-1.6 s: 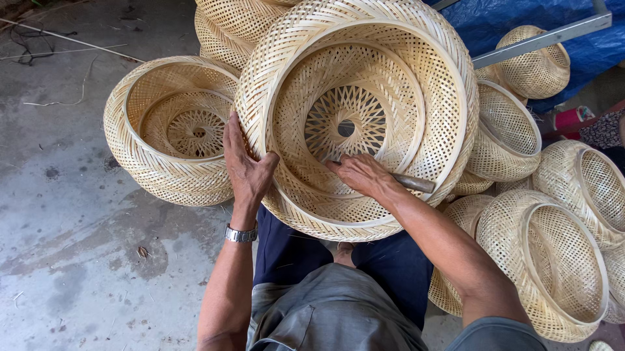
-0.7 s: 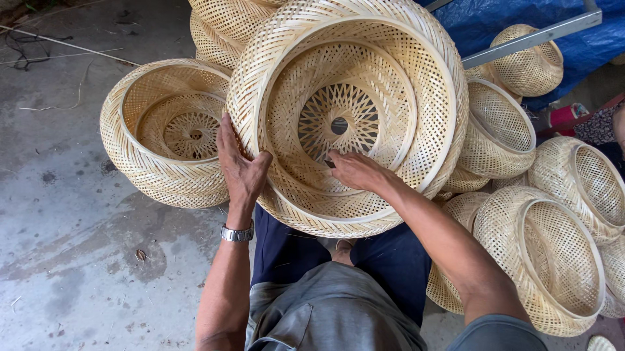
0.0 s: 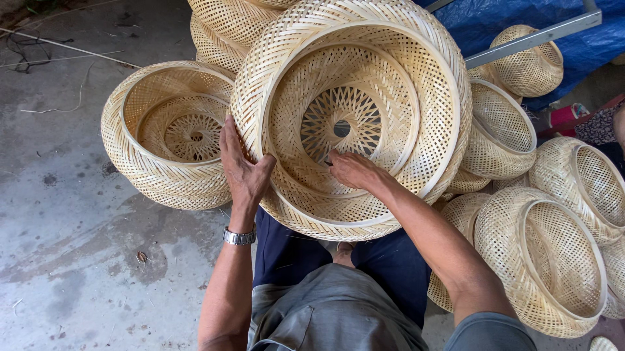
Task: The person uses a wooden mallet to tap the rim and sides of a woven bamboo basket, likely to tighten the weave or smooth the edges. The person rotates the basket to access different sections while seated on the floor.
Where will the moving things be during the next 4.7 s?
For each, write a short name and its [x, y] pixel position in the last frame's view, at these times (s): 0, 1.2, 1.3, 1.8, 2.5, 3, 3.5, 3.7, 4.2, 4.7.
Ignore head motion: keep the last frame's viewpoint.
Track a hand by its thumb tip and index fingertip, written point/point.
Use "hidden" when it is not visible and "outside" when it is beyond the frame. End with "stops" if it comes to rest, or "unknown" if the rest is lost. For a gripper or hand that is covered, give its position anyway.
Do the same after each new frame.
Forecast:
large round woven bamboo basket: [350, 118] [342, 112] [343, 111] [354, 98] [358, 87] [358, 88] [352, 104] [350, 105] [348, 106] [352, 115]
knife with wooden handle: hidden [468, 202] [464, 199] [472, 201] [482, 199] [477, 194] [465, 199] [461, 198] [457, 200] [481, 219]
left hand: [268, 158]/[226, 116] [240, 162]/[210, 122] [240, 161]/[210, 120] [238, 150]/[207, 118] [219, 151]/[209, 122] [235, 147]/[207, 116] [225, 137]/[215, 115] [224, 138]/[215, 119] [235, 143]/[213, 122] [250, 155]/[220, 117]
right hand: [333, 168]/[340, 164] [474, 149]/[467, 146] [474, 151]/[457, 160] [496, 165]/[473, 163] [510, 172]/[484, 162] [506, 164]/[481, 150] [490, 157]/[467, 159] [483, 161]/[462, 159] [478, 163]/[460, 154] [508, 164]/[483, 137]

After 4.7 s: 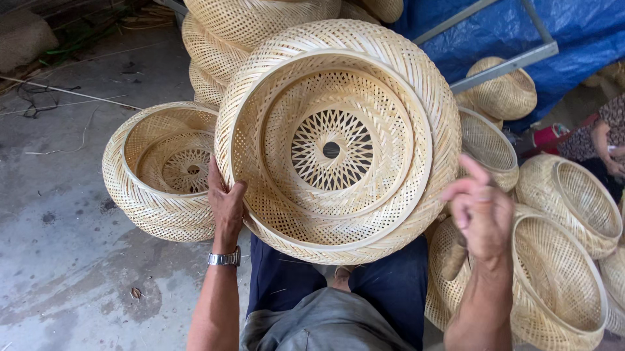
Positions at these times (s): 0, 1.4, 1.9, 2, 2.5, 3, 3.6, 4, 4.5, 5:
large round woven bamboo basket: [338, 141] [350, 150] [351, 150] [351, 150] [350, 152] [354, 154] [353, 154] [350, 153] [349, 147] [354, 155]
knife with wooden handle: [463, 237] [326, 157] hidden hidden hidden hidden hidden hidden [314, 246] [341, 196]
left hand: [241, 184]/[212, 150] [264, 187]/[226, 151] [265, 187]/[226, 151] [264, 187]/[226, 152] [263, 187]/[226, 154] [268, 191]/[229, 154] [267, 191]/[227, 154] [263, 193]/[225, 155] [262, 193]/[226, 162] [269, 186]/[232, 151]
right hand: [482, 183]/[458, 158] [300, 135]/[311, 124] [287, 116]/[294, 97] [285, 105]/[288, 86] [317, 103]/[316, 91] [318, 93]/[320, 106] [309, 90]/[315, 102] [318, 96]/[321, 85] [236, 252]/[211, 233] [296, 148]/[307, 123]

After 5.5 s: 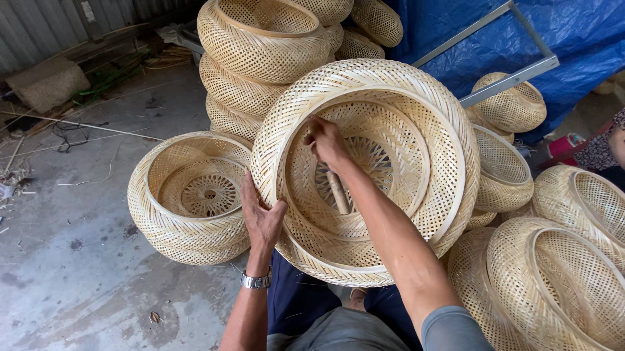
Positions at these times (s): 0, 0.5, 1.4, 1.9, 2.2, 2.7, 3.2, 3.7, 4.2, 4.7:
knife with wooden handle: [330, 171] [332, 179] hidden hidden [353, 206] [334, 162] [367, 165] [373, 195] [331, 163] [356, 183]
right hand: [315, 123]/[306, 122] [302, 137]/[305, 118] [308, 143]/[303, 133] [313, 185]/[300, 171] [316, 173]/[314, 149] [314, 118]/[307, 120] [360, 112]/[356, 100] [360, 139]/[357, 120] [309, 114]/[303, 121] [341, 131]/[341, 113]

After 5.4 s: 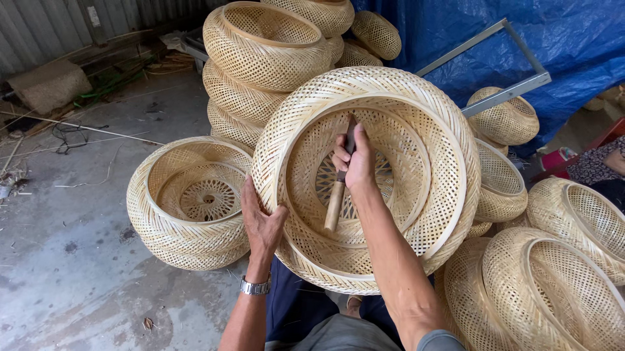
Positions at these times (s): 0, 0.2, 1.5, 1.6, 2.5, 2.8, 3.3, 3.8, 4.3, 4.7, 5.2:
large round woven bamboo basket: [366, 179] [368, 180] [369, 183] [369, 183] [368, 182] [368, 182] [359, 174] [350, 165] [356, 165] [354, 168] [355, 170]
knife with wooden handle: [342, 175] [331, 169] [324, 168] [322, 172] [320, 169] [320, 174] hidden hidden hidden [484, 235] [493, 239]
left hand: [282, 210]/[248, 175] [283, 209]/[248, 175] [285, 208]/[250, 173] [285, 209]/[250, 174] [285, 207]/[251, 173] [284, 208]/[250, 173] [276, 206]/[244, 173] [267, 205]/[234, 173] [267, 201]/[238, 166] [259, 206]/[241, 169] [293, 189]/[258, 153]
right hand: [360, 125]/[343, 127] [330, 120]/[328, 127] [333, 125]/[329, 128] [322, 133]/[321, 135] [322, 124]/[322, 127] [319, 134]/[319, 138] [227, 242]/[228, 227] [364, 183]/[383, 170] [475, 169]/[478, 181] [470, 197]/[464, 166] [475, 210]/[474, 166]

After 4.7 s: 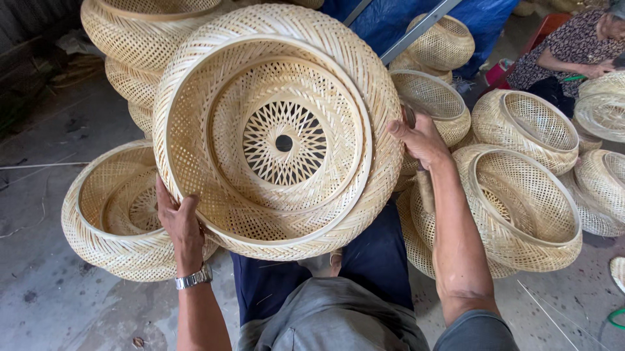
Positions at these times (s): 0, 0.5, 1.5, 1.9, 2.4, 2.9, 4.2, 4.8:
large round woven bamboo basket: [278, 132] [272, 134] [275, 102] [282, 116] [274, 114] [263, 119] [251, 122] [250, 124]
knife with wooden handle: [420, 164] [421, 165] [387, 181] [385, 227] [395, 210] [389, 145] hidden [386, 117]
left hand: [193, 198]/[163, 165] [198, 171]/[152, 144] [266, 71]/[277, 69] [282, 93]/[290, 89] [285, 103]/[289, 99] [280, 110]/[283, 104] [266, 116]/[273, 111] [255, 118]/[263, 113]
right hand: [394, 130]/[392, 101] [392, 142]/[394, 98] [360, 174]/[371, 137] [381, 184]/[371, 184] [397, 179]/[387, 176] [350, 155]/[342, 120] [334, 118]/[332, 89] [351, 118]/[342, 88]

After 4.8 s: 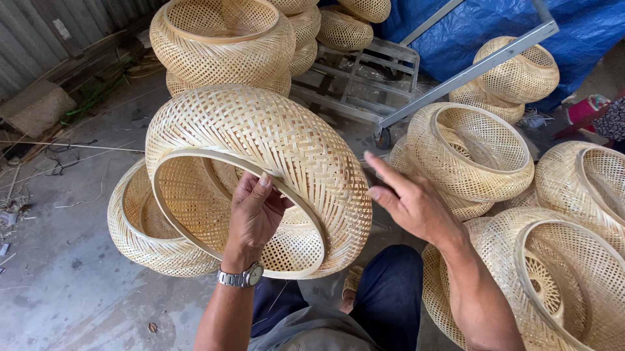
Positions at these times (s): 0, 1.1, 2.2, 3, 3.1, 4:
knife with wooden handle: [410, 198] [417, 179] [422, 170] [403, 193] [399, 195] [413, 193]
left hand: [264, 176]/[274, 170] [244, 175]/[254, 161] [245, 176]/[255, 164] [242, 174]/[252, 165] [245, 173]/[254, 164] [266, 174]/[277, 169]
right hand: [369, 191]/[366, 155] [346, 200]/[319, 155] [349, 196]/[314, 153] [337, 201]/[316, 179] [339, 200]/[321, 179] [347, 201]/[325, 158]

